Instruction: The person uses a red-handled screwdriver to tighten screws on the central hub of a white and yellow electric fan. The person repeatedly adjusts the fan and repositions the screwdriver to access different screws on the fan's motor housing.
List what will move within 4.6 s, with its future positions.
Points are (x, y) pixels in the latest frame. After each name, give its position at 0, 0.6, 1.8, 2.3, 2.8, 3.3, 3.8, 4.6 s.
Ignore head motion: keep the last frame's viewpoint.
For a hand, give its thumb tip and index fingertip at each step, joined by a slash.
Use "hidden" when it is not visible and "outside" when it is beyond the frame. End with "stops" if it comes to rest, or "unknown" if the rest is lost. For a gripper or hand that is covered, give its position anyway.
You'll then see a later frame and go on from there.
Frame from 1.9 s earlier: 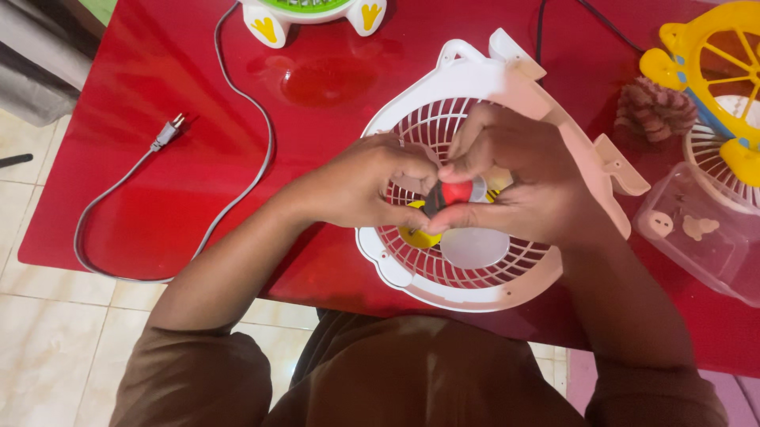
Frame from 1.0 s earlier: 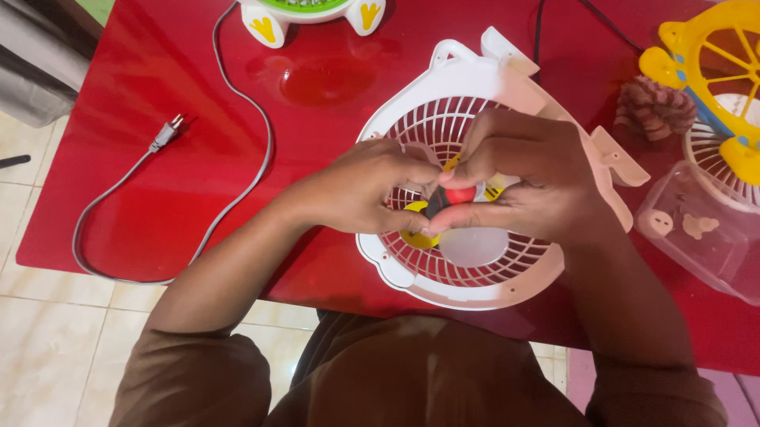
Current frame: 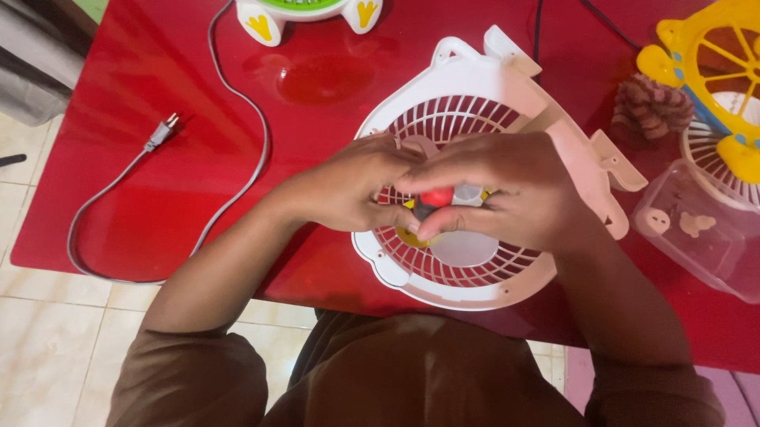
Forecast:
red and black screwdriver: (432, 202) (433, 195) (434, 210) (431, 209) (438, 212) (442, 214) (446, 213) (436, 221)
left hand: (414, 235)/(428, 195) (419, 231)/(445, 188) (416, 250)/(415, 204) (423, 255)/(421, 202) (424, 257)/(448, 204) (427, 251)/(419, 203) (423, 245)/(423, 202) (418, 250)/(429, 214)
right hand: (427, 228)/(419, 191) (443, 218)/(432, 183) (445, 225)/(440, 199) (447, 230)/(438, 197) (442, 238)/(452, 199) (449, 241)/(446, 202) (448, 241)/(446, 208) (446, 253)/(450, 207)

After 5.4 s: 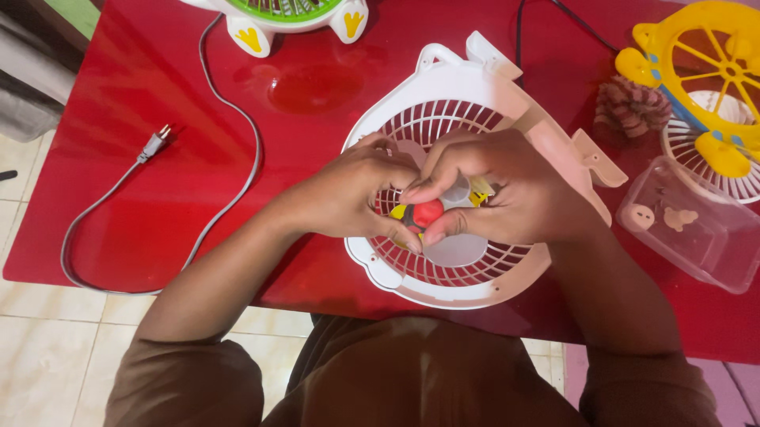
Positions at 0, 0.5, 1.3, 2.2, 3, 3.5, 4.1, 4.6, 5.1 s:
red and black screwdriver: (423, 215) (426, 205) outside (620, 112) (545, 185) (452, 165) (497, 163) (513, 126) (403, 6)
white fan housing with blades and yellow motor: (457, 190) (457, 190) (478, 198) (444, 192) (426, 192) stops
left hand: (412, 260)/(420, 208) (406, 243)/(419, 201) (403, 294)/(438, 279) (366, 166)/(363, 98) (504, 214)/(557, 154) (425, 172)/(481, 150) (475, 193)/(500, 147) (504, 176)/(522, 111) (451, 80)/(440, 19)
right hand: (430, 248)/(423, 200) (406, 242)/(413, 190) outside (582, 141)/(588, 118) (509, 232)/(531, 147) (736, 265)/(741, 267) (705, 283)/(707, 282) (682, 182)/(698, 179) (520, 117)/(522, 101)

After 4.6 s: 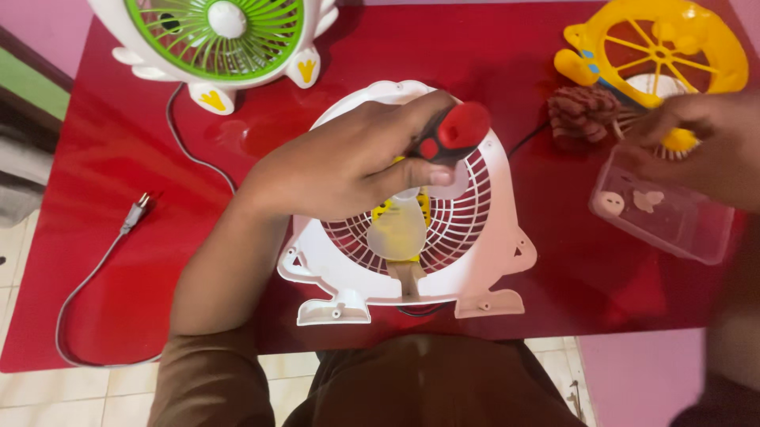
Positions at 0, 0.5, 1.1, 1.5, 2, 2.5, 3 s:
red and black screwdriver: (448, 134) (308, 54) (316, 48) (322, 53) (336, 47) (368, 71) (373, 79)
small metal screw: hidden (446, 128) (456, 129) (456, 133) (442, 145) (410, 182) (405, 200)
left hand: (448, 178)/(454, 120) (359, 104)/(343, 58) (353, 86)/(344, 48) (362, 89)/(353, 55) (380, 88)/outside (375, 66)/(358, 15) (385, 83)/(366, 39)
right hand: (631, 161)/(644, 156) (459, 126)/(459, 112) (465, 140)/(475, 127) (464, 144)/(471, 128) (452, 151)/(459, 124) (417, 190)/(428, 162) (418, 191)/(426, 173)

